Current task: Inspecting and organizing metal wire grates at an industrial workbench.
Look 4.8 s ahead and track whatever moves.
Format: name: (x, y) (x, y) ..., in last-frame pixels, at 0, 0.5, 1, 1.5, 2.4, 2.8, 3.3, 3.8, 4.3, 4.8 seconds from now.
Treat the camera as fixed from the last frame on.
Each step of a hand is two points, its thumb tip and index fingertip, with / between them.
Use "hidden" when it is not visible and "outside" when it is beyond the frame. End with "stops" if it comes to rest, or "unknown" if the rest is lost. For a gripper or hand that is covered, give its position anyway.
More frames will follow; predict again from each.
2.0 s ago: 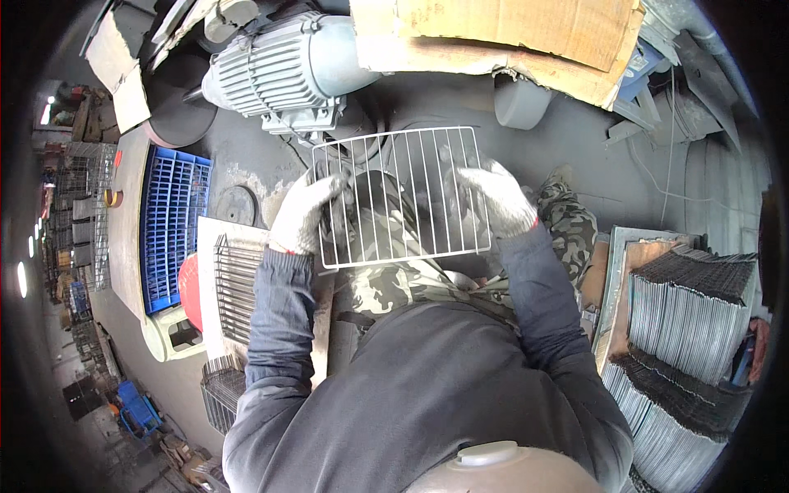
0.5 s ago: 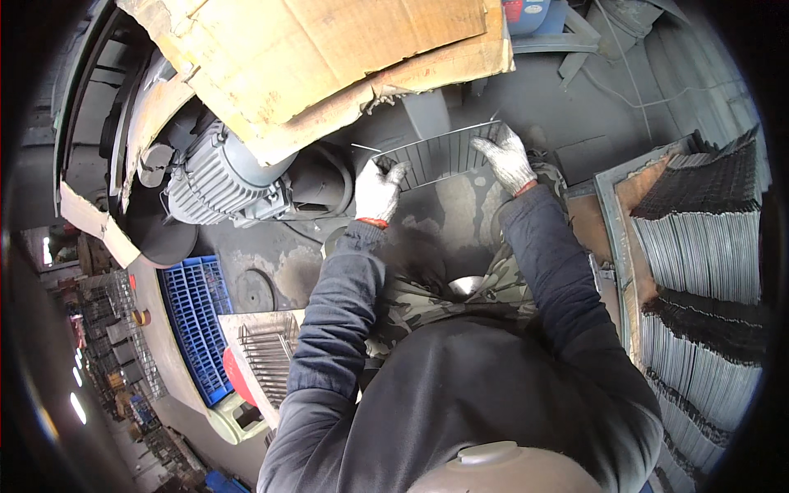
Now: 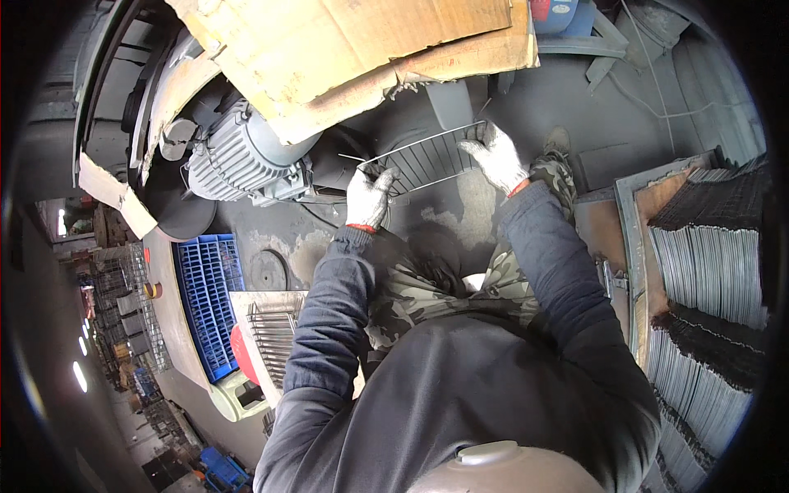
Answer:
metal wire grate: (428, 160) (474, 165) (477, 146) (448, 167) (480, 152) (475, 136) (443, 170) (468, 177) (494, 172) hidden
left hand: (395, 171)/(385, 171) (433, 174)/(424, 169) (443, 151)/(425, 153) (410, 174)/(401, 170) (440, 157)/(427, 154) (439, 146)/(426, 142) (405, 162)/(398, 163) (416, 161)/(422, 165) (447, 162)/(457, 162) (446, 205)/(449, 188)
right hand: (461, 145)/(470, 136) (512, 153)/(517, 141) (508, 131)/(513, 119) (490, 156)/(498, 141) (518, 140)/(526, 130) (510, 125)/(515, 110) (484, 149)/(486, 135) (535, 182)/(524, 167) (570, 180)/(560, 164) unknown

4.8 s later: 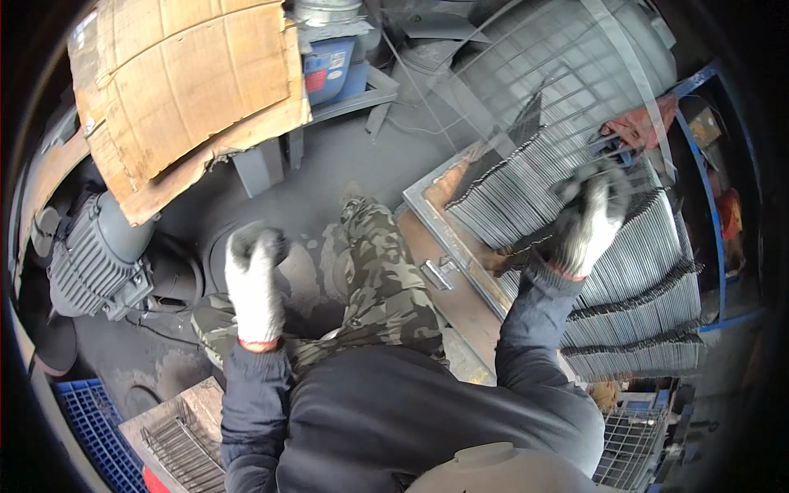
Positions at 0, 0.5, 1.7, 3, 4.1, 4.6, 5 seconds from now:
metal wire grate: (555, 92) (579, 127) (568, 130) hidden hidden hidden hidden
metal wire grate: hidden hidden (179, 452) (303, 216) (274, 241) (268, 252) (282, 241)
left hand: (270, 238)/(270, 228) (141, 413)/(137, 409) (137, 463)/(131, 462) (267, 214)/(256, 217) (244, 244)/(245, 250) (237, 248)/(238, 258) (244, 246)/(245, 250)
right hand: (595, 178)/(592, 164) (606, 154)/(602, 133) (545, 178)/(552, 164) (333, 189)/(330, 186) (308, 197)/(306, 194) (310, 210)/(313, 210) (310, 203)/(308, 204)

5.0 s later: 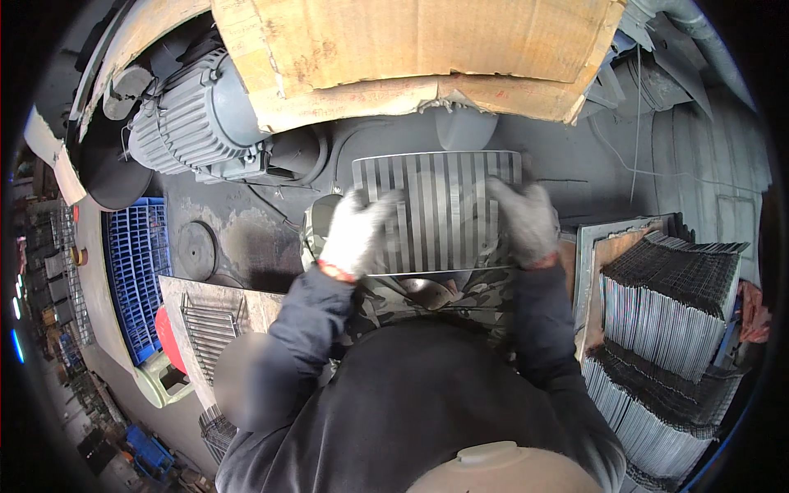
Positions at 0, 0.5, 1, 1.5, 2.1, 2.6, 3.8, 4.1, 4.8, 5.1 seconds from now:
metal wire grate: (438, 212) (454, 213) (479, 211) (493, 213) (503, 215) (566, 214) (418, 212) (471, 215) (405, 216) (502, 214)
left hand: (393, 200)/(390, 199) (415, 194)/(410, 193) (438, 190)/(434, 188) (455, 181)/(451, 185) (462, 201)/(465, 195) (472, 253)/(418, 215) (383, 197)/(382, 188) (428, 190)/(427, 183) (355, 201)/(357, 197) (454, 179)/(454, 181)
right hand: (489, 187)/(484, 183) (511, 185)/(505, 183) (529, 187)/(519, 183) (553, 201)/(544, 184) (571, 204)/(562, 187) (578, 257)/(596, 231) (480, 200)/(480, 186) (525, 207)/(522, 199) (462, 196)/(458, 193) (557, 208)/(544, 194)

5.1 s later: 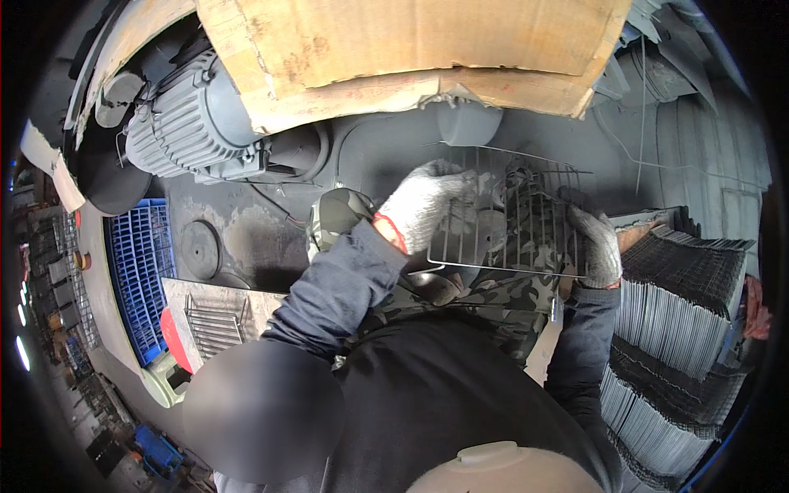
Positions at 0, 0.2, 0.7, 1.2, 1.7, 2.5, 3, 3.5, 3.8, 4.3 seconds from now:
metal wire grate: (513, 212) (429, 205) (483, 212) (378, 260) (414, 266) (412, 200) hidden (744, 308) (742, 308) hidden
metal wire grate: hidden hidden hidden (225, 347) (225, 347) (225, 347) (225, 347) (218, 346) (238, 406) (387, 265)
left hand: (464, 175)/(464, 176) (374, 185)/(382, 182) (431, 184)/(433, 184) (322, 284)/(316, 256) (358, 278)/(350, 265) (369, 186)/(364, 175) (185, 313)/(176, 311) (173, 320)/(171, 318) (145, 351)/(127, 343) (436, 239)/(442, 221)
right hand: (569, 207)/(555, 192) (496, 186)/(486, 182) (547, 202)/(538, 184) (441, 250)/(436, 233) (487, 242)/(487, 227) (465, 178)/(462, 183) unknown

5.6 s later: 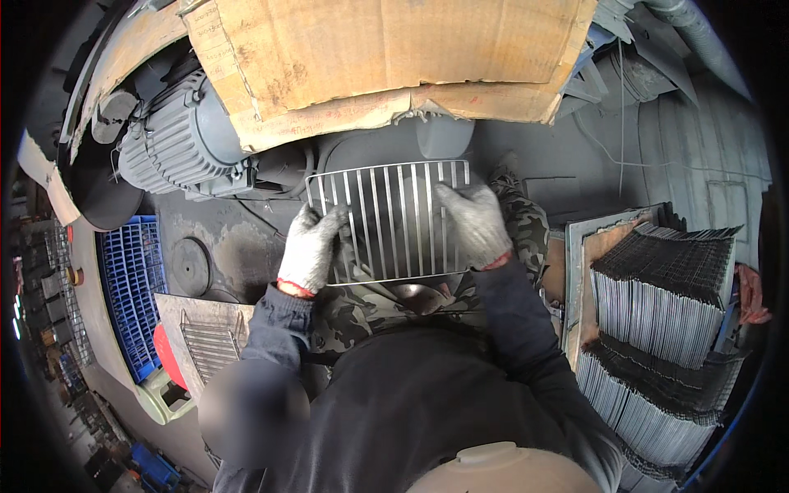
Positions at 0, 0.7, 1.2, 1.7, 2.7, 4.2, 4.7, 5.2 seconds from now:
metal wire grate: (392, 222) (471, 215) (439, 215) (391, 218) (376, 254) (431, 203) (381, 221) (456, 231)
left hand: (352, 207)/(351, 201) (416, 198)/(411, 195) (393, 202)/(391, 197) (340, 201)/(343, 200) (316, 277)/(311, 264) (393, 194)/(384, 191) (331, 218)/(329, 209) (426, 282)/(421, 262)
right hand: (450, 187)/(451, 192) (514, 192)/(508, 185) (492, 188)/(486, 175) (441, 195)/(438, 189) (440, 262)/(442, 240) (485, 183)/(485, 180) (427, 188)/(427, 189) (473, 265)/(481, 240)

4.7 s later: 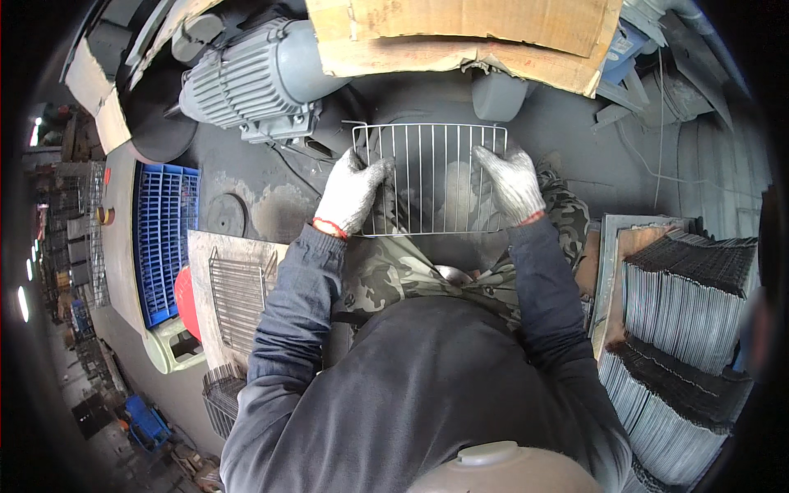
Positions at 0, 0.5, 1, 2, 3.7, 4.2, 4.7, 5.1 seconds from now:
metal wire grate: (430, 179) (501, 204) (498, 165) (525, 178) (452, 178) (513, 177) (536, 185) (409, 179)
left hand: (386, 163)/(384, 157) (475, 211)/(476, 178) (439, 181)/(427, 175) (492, 149)/(485, 149) (426, 150)/(421, 155) (459, 145)/(467, 151) (493, 156)/(497, 160) (345, 157)/(350, 153)
right hand: (478, 148)/(477, 152) (517, 214)/(526, 192) (536, 204)/(538, 182) (572, 176)/(571, 166) (514, 173)/(511, 164) (574, 171)/(561, 160) (616, 203)/(604, 184) (468, 162)/(456, 156)

